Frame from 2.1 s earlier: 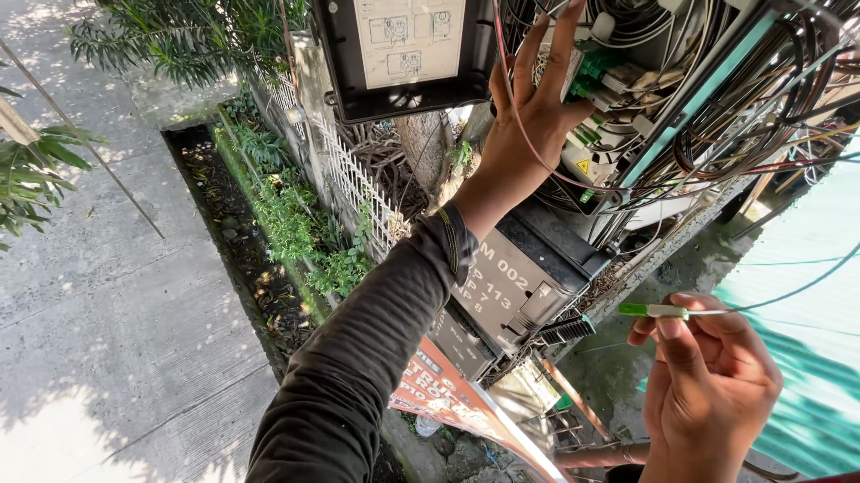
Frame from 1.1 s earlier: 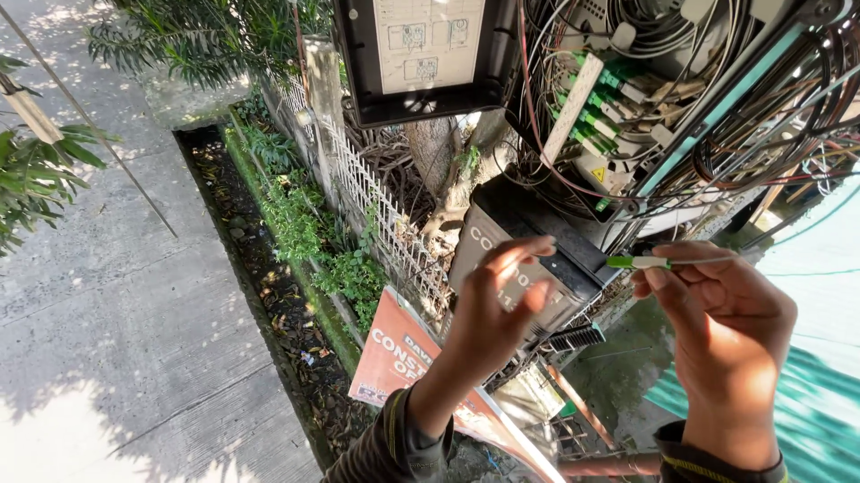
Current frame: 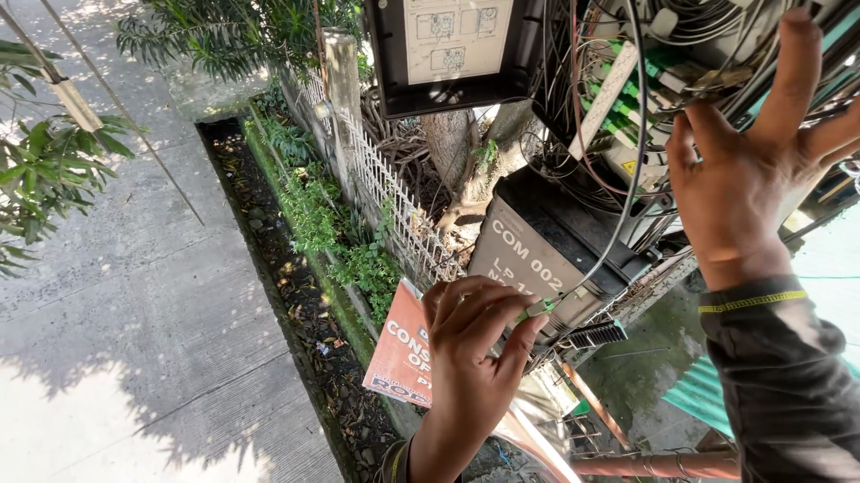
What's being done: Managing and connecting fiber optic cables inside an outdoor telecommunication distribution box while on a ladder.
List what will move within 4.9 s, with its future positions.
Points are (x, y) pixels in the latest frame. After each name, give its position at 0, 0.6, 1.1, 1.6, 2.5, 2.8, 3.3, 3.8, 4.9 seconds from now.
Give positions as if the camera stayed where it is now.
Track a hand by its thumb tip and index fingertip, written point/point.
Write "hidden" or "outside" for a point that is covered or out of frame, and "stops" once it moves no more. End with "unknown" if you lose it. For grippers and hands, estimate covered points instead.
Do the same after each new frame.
grey fiber optic cable with green connector: (544, 307) (558, 339) (576, 360) (586, 370) (585, 363) (583, 363) (596, 369) (586, 363) (582, 343)
left hand: (544, 315)/(531, 302) (562, 345)/(551, 334) (582, 366)/(572, 351) (589, 377)/(579, 359) (588, 373)/(576, 356) (588, 372)/(575, 358) (603, 379)/(590, 361) (591, 372)/(579, 358) (586, 352)/(571, 336)
right hand: (705, 153)/(698, 145) (710, 129)/(719, 83) (709, 112)/(711, 89) (724, 88)/(699, 54) (728, 102)/(705, 39) (719, 101)/(695, 35) (727, 103)/(700, 48) (734, 100)/(734, 117) (727, 108)/(733, 112)

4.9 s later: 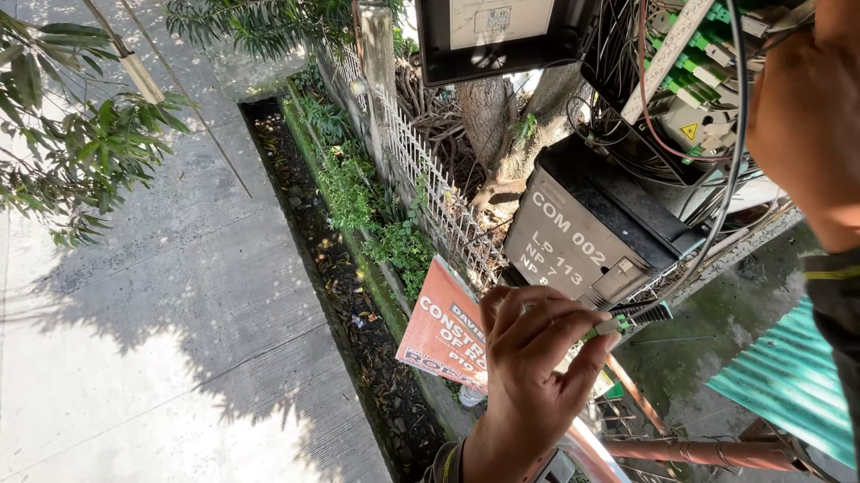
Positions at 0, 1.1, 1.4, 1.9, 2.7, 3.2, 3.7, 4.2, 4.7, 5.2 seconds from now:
grey fiber optic cable with green connector: (611, 326) (603, 313) (603, 305) (599, 304) (611, 234) (611, 233) (688, 187) (758, 151) (788, 108) (791, 80)
left hand: (615, 335)/(600, 319) (609, 320)/(595, 308) (610, 313)/(597, 301) (605, 310)/(591, 299) (602, 252)/(598, 232) (599, 250)/(599, 227) (672, 202)/(668, 184) (725, 155)/(735, 129) (695, 107)/(715, 70) (679, 108)/(732, 69)
right hand: (778, 90)/(785, 95) (745, 124)/(760, 99) (723, 128)/(715, 100) (731, 128)/(720, 127) (741, 154)/(719, 158) (725, 191)/(673, 163) (756, 213)/(767, 186) (766, 166)/(781, 153) (810, 129)/(821, 129) (830, 122)/(824, 120)

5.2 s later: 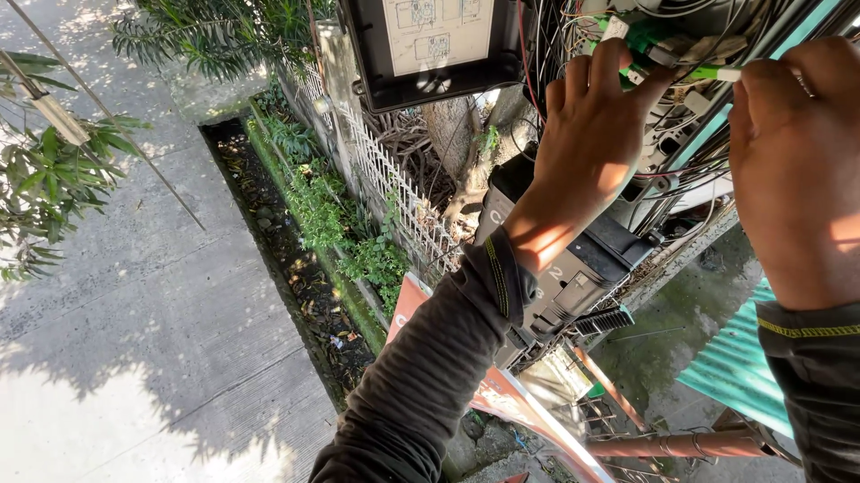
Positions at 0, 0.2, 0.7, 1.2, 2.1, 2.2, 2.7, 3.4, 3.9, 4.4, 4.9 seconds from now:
grey fiber optic cable with green connector: (726, 74) (719, 70) (716, 75) (705, 73) hidden hidden hidden hidden hidden hidden hidden
left hand: (625, 106)/(671, 66) (625, 107)/(682, 60) (623, 103)/(681, 63) (637, 127)/(629, 50) (639, 101)/(571, 52) (644, 102)/(574, 49) (642, 112)/(576, 61) (656, 114)/(584, 54) (635, 108)/(592, 51) (642, 118)/(592, 66) (636, 110)/(590, 78)
right hand: (765, 113)/(760, 112) (754, 114)/(749, 114) (749, 116)/(743, 113) (724, 80)/(709, 72) (707, 98)/(704, 103) (724, 115)/(708, 117) (716, 117)/(715, 119) (751, 116)/(733, 95) (752, 113)/(733, 88) (741, 110)/(717, 81) (734, 113)/(720, 97)

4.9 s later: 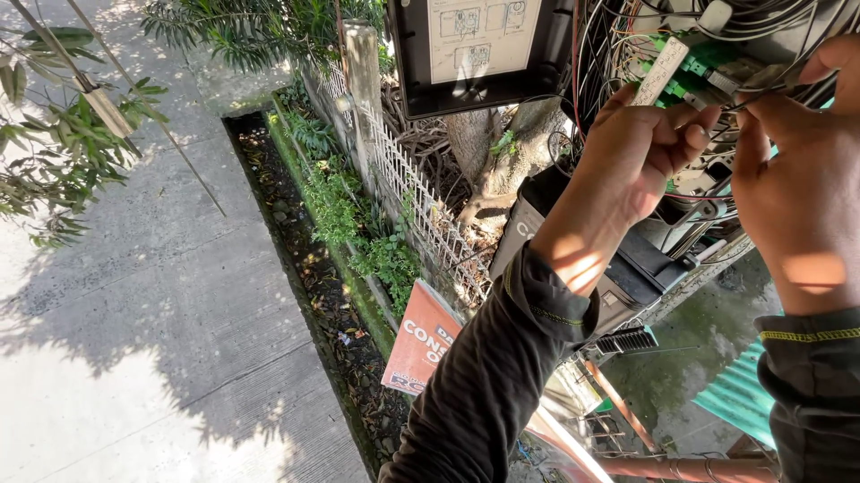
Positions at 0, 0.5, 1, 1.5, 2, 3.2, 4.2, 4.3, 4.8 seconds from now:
left hand: (670, 129)/(622, 93) (691, 128)/(690, 119) (704, 139)/(644, 113) (684, 135)/(648, 94) (690, 155)/(645, 108) (700, 160)/(667, 86) (691, 147)/(670, 76) (690, 145)/(665, 73) (692, 140)/(655, 76)
right hand: (774, 140)/(761, 122) (769, 128)/(756, 109) (762, 124)/(727, 125) (764, 149)/(743, 117) (748, 147)/(743, 127) (733, 139)/(728, 116) (741, 136)/(722, 122) (734, 126)/(716, 116) (745, 132)/(733, 123)

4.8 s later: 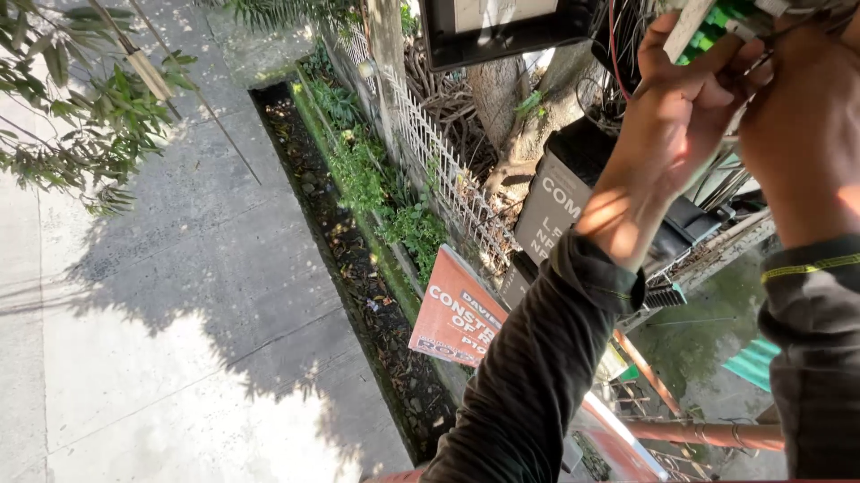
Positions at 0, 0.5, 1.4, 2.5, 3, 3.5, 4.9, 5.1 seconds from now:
left hand: (719, 97)/(680, 29) (699, 98)/(660, 30) (710, 108)/(668, 48) (703, 101)/(667, 33) (692, 98)/(641, 16) (728, 52)/outside (659, 77)/(718, 28) (703, 108)/(755, 61)
right hand: (779, 85)/(766, 75) (771, 105)/(764, 92) (750, 88)/(753, 80) (753, 92)/(749, 89) (745, 96)/(743, 82) (820, 126)/(797, 89) (852, 42)/(854, 7) (823, 57)/outside

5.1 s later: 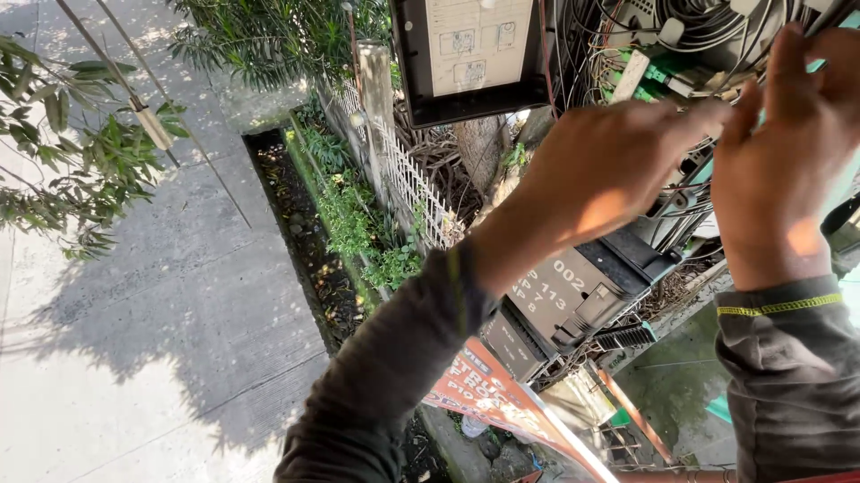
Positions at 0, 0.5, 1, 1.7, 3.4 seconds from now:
left hand: (671, 148)/(712, 110) (526, 17)/outside outside outside outside
right hand: (769, 108)/(786, 55) (756, 108)/(816, 35) (701, 118)/(793, 34) (694, 118)/(794, 45) unknown

